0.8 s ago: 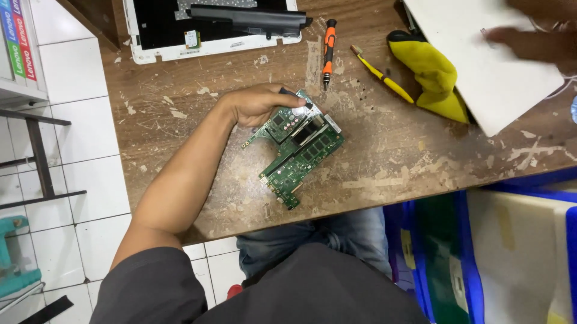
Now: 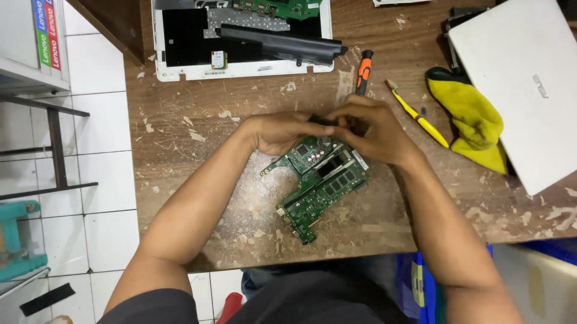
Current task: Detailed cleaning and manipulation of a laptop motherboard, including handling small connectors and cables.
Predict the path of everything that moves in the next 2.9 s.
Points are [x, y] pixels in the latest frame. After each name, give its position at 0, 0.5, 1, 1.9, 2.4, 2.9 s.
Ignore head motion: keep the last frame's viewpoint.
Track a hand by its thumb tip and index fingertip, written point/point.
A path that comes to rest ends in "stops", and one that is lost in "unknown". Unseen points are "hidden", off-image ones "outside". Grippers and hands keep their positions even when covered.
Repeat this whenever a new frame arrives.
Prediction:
green laptop motherboard: [320, 180] [329, 169] [321, 164] [320, 167] stops
small black piece: [321, 120] [356, 113] [318, 122] [317, 134] stops
left hand: [334, 128]/[341, 130] [313, 126]/[325, 118] [311, 86]/[330, 100] [320, 87]/[336, 92] [320, 91]/[325, 90] [318, 94]/[338, 126]
right hand: [330, 134]/[327, 121] [357, 114]/[359, 110] [306, 124]/[315, 123] [309, 136]/[313, 133] [312, 136]/[315, 130] [307, 137]/[314, 132]

